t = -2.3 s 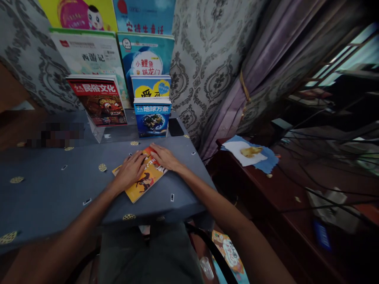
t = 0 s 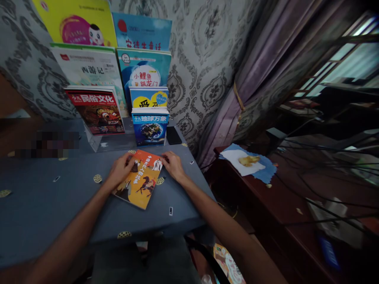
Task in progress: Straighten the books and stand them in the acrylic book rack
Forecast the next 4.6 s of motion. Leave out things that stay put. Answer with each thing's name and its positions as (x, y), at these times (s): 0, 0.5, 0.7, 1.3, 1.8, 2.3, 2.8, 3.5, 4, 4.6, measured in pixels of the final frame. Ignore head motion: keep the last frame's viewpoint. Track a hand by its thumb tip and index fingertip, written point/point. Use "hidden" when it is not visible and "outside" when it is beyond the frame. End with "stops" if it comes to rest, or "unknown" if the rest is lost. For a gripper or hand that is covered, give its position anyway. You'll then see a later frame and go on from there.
left hand: (135, 160)/(136, 157) (134, 160)/(133, 158) (132, 160)/(131, 157) (131, 152)/(136, 157) (129, 152)/(136, 157) (129, 151)/(134, 156) (130, 153)/(133, 155) (137, 159)/(135, 156) stops
right hand: (161, 158)/(159, 157) (159, 158)/(157, 155) (158, 157)/(160, 150) (155, 151)/(149, 158) (153, 152)/(147, 157) (156, 153)/(148, 156) (157, 153)/(146, 155) (154, 153)/(146, 157) stops

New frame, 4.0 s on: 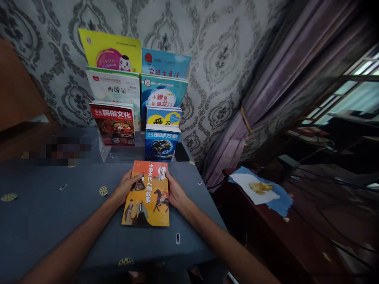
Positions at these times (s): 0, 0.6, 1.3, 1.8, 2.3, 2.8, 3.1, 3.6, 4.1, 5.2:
orange illustrated books: (147, 192) (148, 193) (148, 194) (147, 189) (144, 187) (144, 186) (142, 186) (138, 183) (145, 183) (140, 177)
left hand: (146, 175)/(143, 170) (144, 174)/(143, 170) (143, 174)/(142, 171) (141, 170)/(140, 169) (132, 172)/(132, 176) (135, 168)/(135, 171) (134, 167)/(137, 167) (129, 187)/(133, 181) (126, 195)/(127, 181) (123, 185)/(121, 177)
right hand: (163, 170)/(153, 172) (162, 170)/(152, 173) (159, 171)/(151, 174) (159, 174)/(155, 175) (158, 174)/(151, 175) (156, 181)/(151, 178) (155, 182)/(152, 181) (148, 188)/(147, 180) (148, 199)/(150, 195) (147, 184)/(149, 180)

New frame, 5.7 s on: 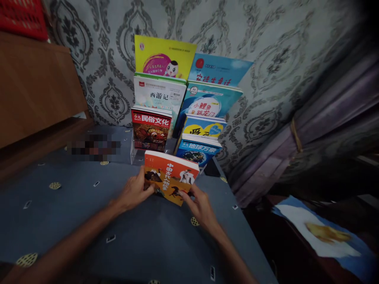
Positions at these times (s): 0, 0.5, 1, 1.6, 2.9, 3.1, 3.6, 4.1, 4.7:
orange illustrated books: (168, 179) (157, 167) (153, 149) (147, 141) (150, 147) stops
left hand: (154, 184)/(150, 175) (147, 173)/(142, 162) (143, 155)/(136, 144) (138, 148)/(131, 135) (136, 148)/(132, 137) stops
right hand: (180, 191)/(178, 186) (170, 178)/(168, 173) (165, 159)/(163, 154) (160, 151)/(158, 146) (161, 152)/(162, 149) (163, 153)/(164, 148) (166, 154)/(162, 147) stops

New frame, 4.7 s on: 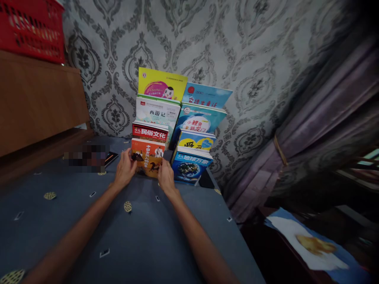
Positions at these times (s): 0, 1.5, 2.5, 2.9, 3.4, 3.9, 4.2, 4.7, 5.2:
black book with orange trim: (92, 158) (92, 158) (92, 158) (94, 158) (92, 160) (89, 172) (92, 172) (99, 194) (136, 212)
left hand: (135, 160)/(132, 148) (137, 164)/(140, 151) (127, 165)/(125, 153) (107, 166)/(100, 158) (104, 167)/(98, 164) (94, 186)/(93, 186) (91, 163)/(84, 161) (94, 185)/(89, 178) (121, 208)/(114, 204)
right hand: (162, 166)/(159, 159) (158, 171)/(159, 157) (158, 172)/(157, 159) (157, 173)/(157, 161) (152, 191)/(148, 177) (147, 200)/(140, 190) (147, 199)/(141, 191) (147, 199)/(140, 191) (152, 198)/(145, 192)

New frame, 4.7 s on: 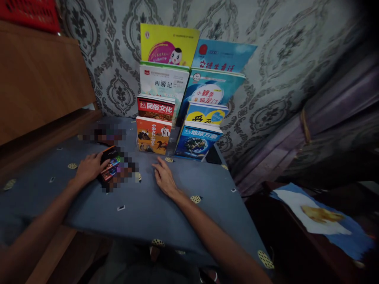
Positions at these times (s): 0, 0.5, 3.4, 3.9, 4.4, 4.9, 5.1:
black book with orange trim: (114, 167) (147, 182) (158, 188) (158, 188) (158, 188) (161, 189) (163, 190)
left hand: (109, 159)/(103, 154) (133, 178)/(126, 174) unknown

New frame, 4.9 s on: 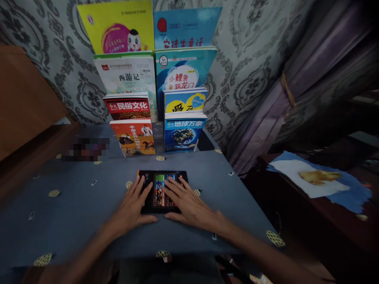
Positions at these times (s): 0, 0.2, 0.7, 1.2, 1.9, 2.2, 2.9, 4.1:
left hand: (154, 215)/(151, 182) (160, 220)/(156, 186) (160, 199)/(154, 187) (167, 217)/(165, 188) (164, 206)/(166, 196) (166, 209)/(165, 199) (133, 177)/(138, 169) (136, 181)/(139, 171)
right hand: (165, 217)/(159, 189) (163, 212)/(158, 188) (174, 189)/(176, 173) (179, 189)/(176, 180) (190, 203)/(181, 192) (191, 199)/(180, 192) (145, 237)/(138, 217) (137, 189)/(140, 179)

